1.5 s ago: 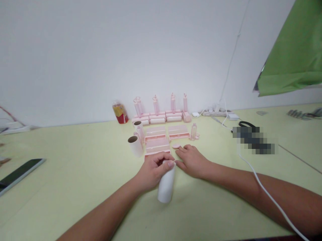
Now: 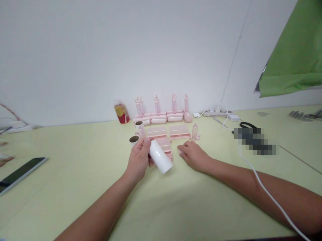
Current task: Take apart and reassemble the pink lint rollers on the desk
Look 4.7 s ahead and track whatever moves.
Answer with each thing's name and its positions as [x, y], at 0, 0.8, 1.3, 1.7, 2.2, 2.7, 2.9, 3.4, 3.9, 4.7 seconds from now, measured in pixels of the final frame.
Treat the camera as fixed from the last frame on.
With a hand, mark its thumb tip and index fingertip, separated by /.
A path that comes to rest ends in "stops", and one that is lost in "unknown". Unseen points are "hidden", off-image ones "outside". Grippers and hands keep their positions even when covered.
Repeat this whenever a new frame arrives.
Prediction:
white lint paper roll: [160, 157] [171, 152] [174, 166] [175, 166] [172, 160] [165, 154] [162, 151] stops
round pink end cap: [180, 151] [184, 145] [181, 155] [181, 155] [176, 147] [166, 139] [162, 136] [164, 139] stops
clear pink roller handle: [195, 131] [195, 131] [195, 131] [195, 131] [195, 131] [195, 131] [195, 131] [203, 137] [211, 144] [211, 144]
left hand: [151, 139]/[155, 141] [166, 150]/[169, 151] [180, 177]/[179, 170] [181, 177]/[179, 171] [178, 168]/[177, 164] [172, 158]/[171, 158] [169, 153]/[168, 155] [169, 157]/[168, 155] stops
right hand: [181, 153]/[177, 149] [187, 150]/[182, 138] [186, 159]/[177, 150] [185, 160]/[177, 152] [185, 161]/[185, 137] [182, 153]/[178, 141] [185, 147]/[183, 138] [186, 148]/[184, 140] [186, 146]/[183, 140] [189, 139]/[188, 139]

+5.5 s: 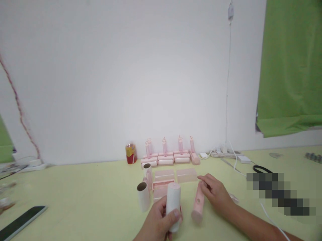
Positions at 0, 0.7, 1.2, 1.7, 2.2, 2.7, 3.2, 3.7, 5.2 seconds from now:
white lint paper roll: [173, 206] [184, 212] [187, 219] [183, 221] [184, 221] [194, 231] [195, 231] [199, 238] [199, 235]
pink roller frame: [199, 202] outside outside outside outside outside outside outside outside
left hand: [180, 211]/[181, 211] [186, 210]/[186, 227] [190, 216]/[192, 235] [189, 230]/[192, 230] [190, 237]/[191, 229] outside outside/[194, 232] outside/[200, 235] outside/[200, 229]
right hand: [202, 183]/[197, 181] [196, 208]/[192, 210] [196, 198]/[199, 216] [196, 205]/[195, 219] [198, 208]/[192, 222] [208, 222]/[205, 232] [211, 229]/[207, 239] [212, 229]/outside [209, 227]/outside

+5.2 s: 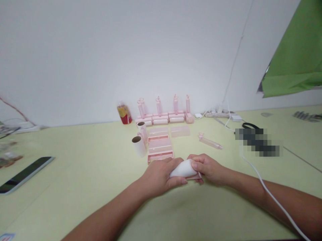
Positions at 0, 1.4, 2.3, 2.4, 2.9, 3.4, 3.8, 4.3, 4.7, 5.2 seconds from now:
left hand: [187, 183]/[184, 166] [187, 182]/[183, 168] [184, 179]/[179, 167] [184, 179]/[180, 166] [184, 178]/[181, 166] [184, 178]/[182, 167] [184, 180]/[181, 166] [184, 181]/[181, 165] [182, 179]/[180, 164] [182, 178]/[179, 163]
right hand: [192, 164]/[193, 173] [191, 165]/[196, 170] [189, 165]/[190, 168] [189, 165]/[191, 168] [190, 164]/[191, 168] [190, 162]/[192, 169] [191, 164]/[192, 169] [189, 165]/[192, 170] [189, 164]/[189, 168] [197, 149]/[195, 145]

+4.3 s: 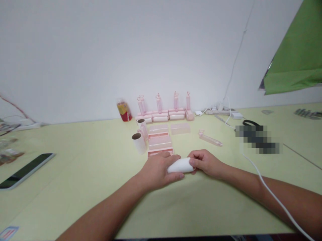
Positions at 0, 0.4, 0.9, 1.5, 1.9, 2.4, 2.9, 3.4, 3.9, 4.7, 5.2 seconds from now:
white lint paper roll: [181, 165] [180, 164] [179, 164] [179, 165] [176, 157] [161, 149] [163, 154] [166, 157] [167, 159] [170, 161] [164, 154]
pink roller frame: [189, 173] [188, 171] [186, 171] [186, 172] [183, 164] [169, 150] [172, 155] [174, 159] [175, 161] [178, 163] [172, 155]
clear pink roller handle: [211, 140] [211, 140] [206, 140] [202, 141] [200, 139] [191, 146] [187, 156] [189, 161] [189, 163] [191, 165] [189, 155]
left hand: [183, 177]/[181, 161] [182, 175]/[179, 161] [181, 175]/[179, 160] [182, 175]/[179, 161] [179, 163]/[176, 149] [169, 150]/[168, 143] [171, 156]/[170, 147] [174, 158]/[172, 150] [176, 160]/[173, 151] [179, 163]/[176, 152] [174, 154]/[169, 146]
right hand: [188, 162]/[191, 166] [188, 161]/[189, 165] [197, 146]/[195, 142] [207, 145]/[200, 137] [203, 143]/[199, 133] [199, 146]/[204, 146] [195, 157]/[202, 158] [195, 168]/[187, 159] [193, 170]/[185, 160] [192, 171]/[184, 162] [202, 138]/[200, 130]

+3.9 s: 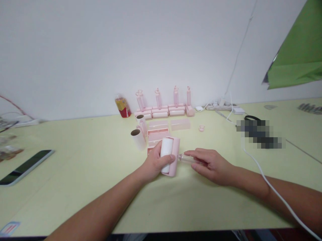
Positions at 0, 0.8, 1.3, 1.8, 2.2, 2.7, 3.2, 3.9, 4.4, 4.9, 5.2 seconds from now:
white lint paper roll: [167, 155] [170, 158] [163, 150] [159, 147] [173, 163] [171, 176] [164, 175] [152, 164] [150, 168] stops
pink roller frame: [175, 157] [177, 160] [172, 151] [168, 148] [180, 168] [178, 181] [177, 169] [166, 165] [158, 161] stops
clear pink roller handle: [189, 159] [191, 161] [189, 151] [185, 146] [197, 174] [198, 191] [193, 180] [186, 167] [187, 173] stops
pink handle plug with hanging loop: [201, 128] [201, 128] [201, 128] [198, 130] [202, 132] [204, 136] [198, 143] [193, 165] [194, 171] [193, 176] [193, 173]
left hand: [175, 156]/[173, 147] [179, 159]/[175, 148] [173, 150]/[169, 142] [168, 147]/[165, 138] [180, 164]/[174, 146] [171, 176]/[171, 163] [202, 208]/[198, 198] [190, 173]/[184, 171] [189, 180]/[184, 175] [186, 185]/[185, 178] [190, 182]/[186, 178]
right hand: [193, 166]/[185, 156] [192, 167]/[184, 158] [202, 134]/[200, 125] [203, 135]/[201, 129] [204, 135]/[200, 132] [206, 137]/[203, 136] [198, 142]/[200, 143] [193, 166]/[196, 166] [194, 175]/[201, 179] [195, 180]/[200, 184] [193, 181]/[200, 183]

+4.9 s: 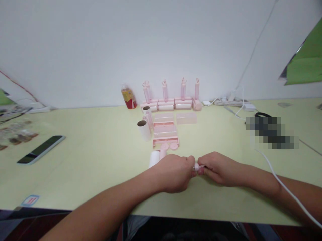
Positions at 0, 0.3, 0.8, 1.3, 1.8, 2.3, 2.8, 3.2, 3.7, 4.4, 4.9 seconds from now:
white lint paper roll: [154, 159] [156, 158] [160, 172] [160, 169] [166, 167] [170, 163] [172, 163] [172, 152] [173, 148] [172, 148] [169, 149]
pink roller frame: [163, 154] [164, 154] [169, 172] [170, 169] [175, 167] [178, 163] [179, 163] [182, 153] [181, 151] [180, 150] [178, 151]
clear pink roller handle: [194, 167] [193, 166] [184, 166] [186, 167] [189, 165] [192, 162] [193, 161] [194, 155] stops
translucent pink roller cover: [186, 118] [186, 118] [186, 118] [189, 117] [186, 122] [162, 148] [161, 154] [156, 143] [163, 147] [165, 146] [167, 149]
left hand: [190, 176]/[189, 169] [194, 174]/[190, 169] [198, 142]/[193, 136] [188, 121]/[189, 114] [190, 119]/[184, 110] [164, 146]/[165, 135] [166, 149]/[169, 142] [159, 139]/[160, 132] [165, 144]/[167, 134] [168, 141]/[169, 131] [171, 144]/[172, 134]
right hand: [199, 172]/[204, 176] [197, 173]/[203, 175] [196, 168]/[204, 169] [193, 180]/[188, 166] [197, 169]/[196, 167] [197, 168]/[197, 164] [197, 167]/[197, 164] [197, 162]/[197, 158] [197, 159]/[196, 155] [197, 159]/[195, 154] [195, 161]/[192, 154]

